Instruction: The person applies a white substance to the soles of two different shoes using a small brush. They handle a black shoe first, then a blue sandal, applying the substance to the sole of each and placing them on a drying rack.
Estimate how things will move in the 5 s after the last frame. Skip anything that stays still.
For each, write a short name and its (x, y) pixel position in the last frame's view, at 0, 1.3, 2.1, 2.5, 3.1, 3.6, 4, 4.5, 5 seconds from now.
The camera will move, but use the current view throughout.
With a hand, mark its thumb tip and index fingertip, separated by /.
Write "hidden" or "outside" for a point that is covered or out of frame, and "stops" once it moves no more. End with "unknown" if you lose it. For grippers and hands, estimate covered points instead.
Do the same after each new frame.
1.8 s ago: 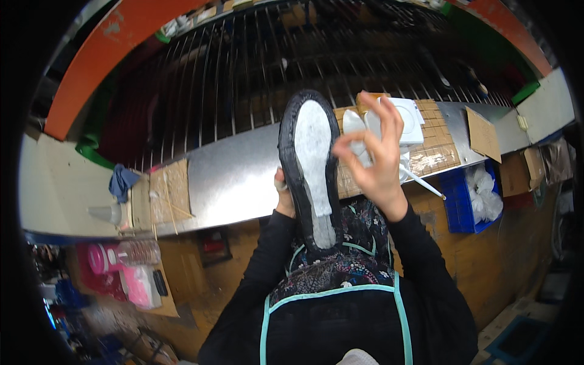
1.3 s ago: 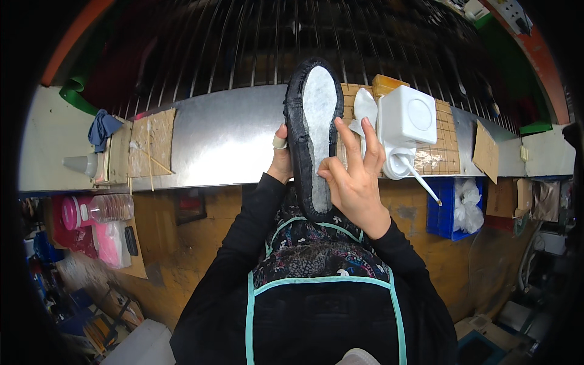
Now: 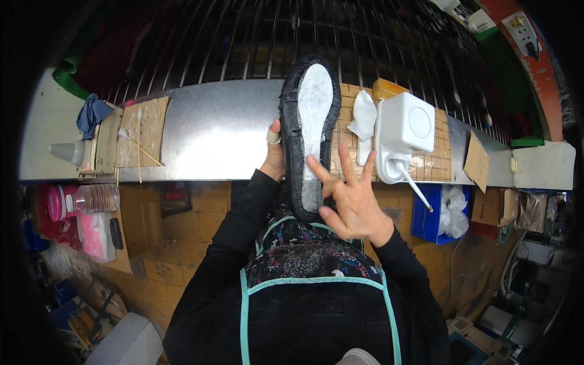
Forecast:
black shoe with white sole pad: (310, 135) (328, 129) (311, 43) (308, 21) (295, 18) stops
black shoe with blue-marked sole: (460, 80) (460, 80) (460, 80) (460, 80) (460, 80) (460, 80) (435, 73) (454, 68) (362, 208)
left hand: (270, 117)/(311, 107) (258, 119)/(296, 106) (257, 52)/(279, 61) (261, 27)/(284, 27) (254, 57)/(277, 61) (293, 102)/(284, 88) (290, 104)/(285, 91) (290, 86)/(283, 68) (345, 264)/(373, 185)
right hand: (323, 206)/(331, 196) (364, 135)/(360, 125) (311, 175)/(312, 167) (307, 175)/(308, 164) (313, 182)/(312, 175) (449, 103)/(448, 99) (425, 91)/(446, 78) (450, 87)/(471, 67) (370, 247)/(391, 184)

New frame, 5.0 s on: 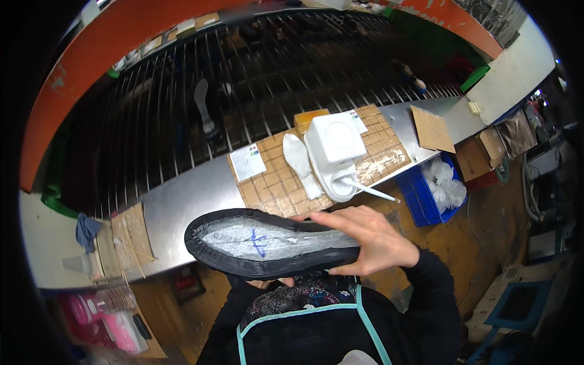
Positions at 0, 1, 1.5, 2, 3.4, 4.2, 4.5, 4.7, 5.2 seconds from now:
black shoe with blue-marked sole: (269, 244) (181, 231) (205, 225) (263, 208) (256, 207) (243, 205) stops
small white glue brush: (372, 192) (361, 185) (364, 189) (364, 188) (247, 146) (273, 209) (278, 237) (281, 237) (297, 241)
left hand: (300, 291)/(307, 215) (178, 241)/(191, 202) (186, 199)/(214, 170) (261, 200)/(229, 196) (239, 218)/(220, 190) (243, 203)/(220, 207) (247, 198)/(219, 206) (249, 197)/(221, 203) (246, 193)/(216, 189)
right hand: (334, 267)/(311, 209) (369, 189)/(366, 185) (369, 185)/(371, 189) (368, 190)/(371, 187) (268, 147)/(260, 137) (287, 205)/(279, 194) (294, 229)/(284, 220) (298, 223)/(289, 215) (312, 240)/(305, 232)

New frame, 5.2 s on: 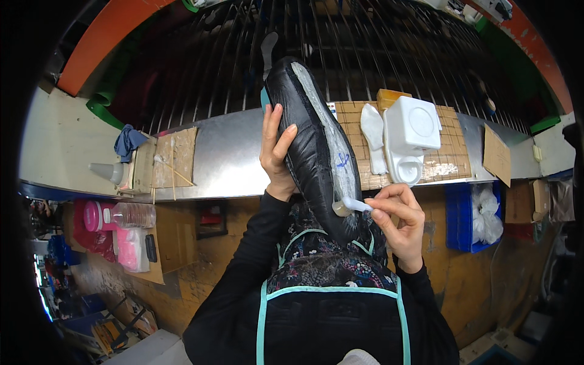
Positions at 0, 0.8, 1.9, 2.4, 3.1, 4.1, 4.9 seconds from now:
black shoe with blue-marked sole: (315, 151) (311, 147) (346, 132) (346, 142) (352, 192) (264, 159) (348, 148)
small white glue brush: (360, 206) (353, 171) (396, 173) (363, 152) (352, 151) (420, 184) (384, 156)
left hand: (320, 144)/(294, 128) (313, 137)/(298, 121) (338, 120)/(328, 84) (351, 166)/(336, 116) (352, 247)/(367, 183) (215, 144)/(293, 130) (329, 164)/(340, 129)
right hand: (371, 211)/(368, 200) (366, 178)/(363, 166) (402, 179)/(401, 165) (367, 155)/(362, 140) (363, 147)/(357, 134) (428, 187)/(429, 189) (396, 168)/(400, 152)

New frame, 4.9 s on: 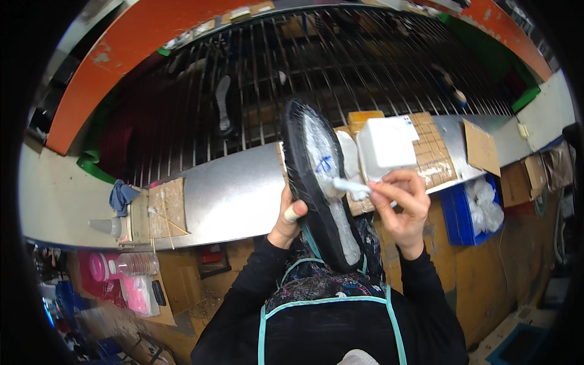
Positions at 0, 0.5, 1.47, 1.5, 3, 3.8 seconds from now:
black shoe with blue-marked sole: (321, 184) (306, 191) (304, 190) (305, 189) (292, 198) (286, 188)
small white glue brush: (356, 187) (315, 153) (323, 171) (323, 172) (315, 188) (328, 209)
left hand: (302, 207)/(313, 164) (304, 226)/(298, 173) (287, 209)/(300, 163) (286, 209)/(300, 164) (275, 193)/(280, 171) (265, 178)/(275, 160)
right hand: (370, 196)/(371, 181) (333, 162)/(329, 151) (334, 171)/(331, 162) (334, 173)/(332, 164) (329, 194)/(327, 185) (340, 211)/(334, 202)

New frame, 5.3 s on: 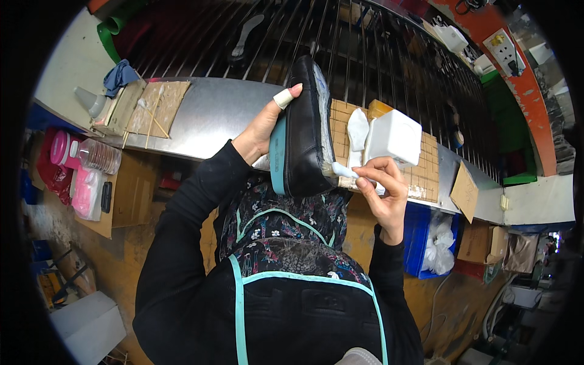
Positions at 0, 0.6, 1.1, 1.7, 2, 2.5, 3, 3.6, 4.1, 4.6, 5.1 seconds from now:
black shoe with blue-marked sole: (306, 128) (303, 154) (294, 203) (307, 216) (309, 215) (304, 210) (297, 119) (290, 121) (275, 124) (292, 131) (309, 134)
small white glue brush: (349, 172) (334, 170) (296, 192) (303, 196) (283, 178) (329, 187) (304, 198) (358, 197) (388, 193) (394, 185) (353, 87)
left hand: (298, 83)/(316, 103) (302, 107)/(330, 122) (303, 217)/(327, 211) (303, 206)/(325, 192) (326, 211)/(348, 203) (323, 196)/(349, 200) (263, 86)/(305, 95) (262, 98)/(297, 103) (253, 110)/(286, 113) (261, 108)/(297, 110) (277, 111)/(320, 112)
right hand: (355, 178)/(354, 168) (343, 174)/(340, 161) (308, 188)/(300, 179) (314, 188)/(305, 179) (299, 177)/(290, 167) (342, 181)/(334, 174) (319, 203)/(319, 190) (366, 207)/(371, 201) (395, 202)/(398, 201) (396, 189)/(402, 185) (362, 100)/(367, 92)

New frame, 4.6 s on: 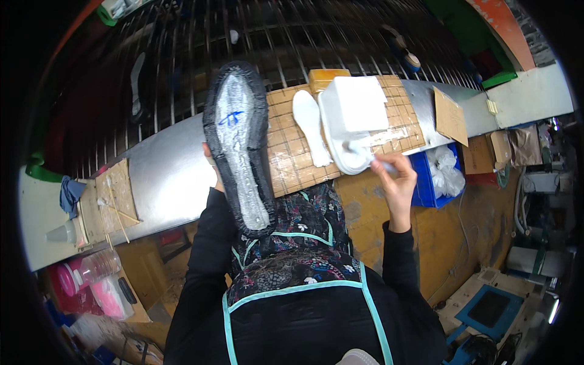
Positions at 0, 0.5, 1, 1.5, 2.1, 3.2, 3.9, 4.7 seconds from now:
black shoe with blue-marked sole: (240, 149) (255, 151) (258, 152) (258, 152) (256, 147) (252, 147) (230, 151) (249, 146)
small white glue brush: (370, 157) (268, 82) (269, 76) (262, 102) (280, 187) (260, 143) (368, 158) (383, 176)
left hand: (197, 148)/(235, 123) (209, 151)/(256, 117) (212, 151)/(257, 121) (213, 150)/(254, 117) (209, 143)/(258, 117) (205, 139)/(250, 113) (192, 150)/(238, 128) (203, 143)/(242, 117)
right hand: (373, 160)/(378, 154) (289, 90)/(290, 79) (293, 83)/(295, 75) (285, 105)/(291, 96) (302, 184)/(302, 176) (283, 146)/(284, 138) (376, 165)/(379, 161) (303, 109)/(312, 92)

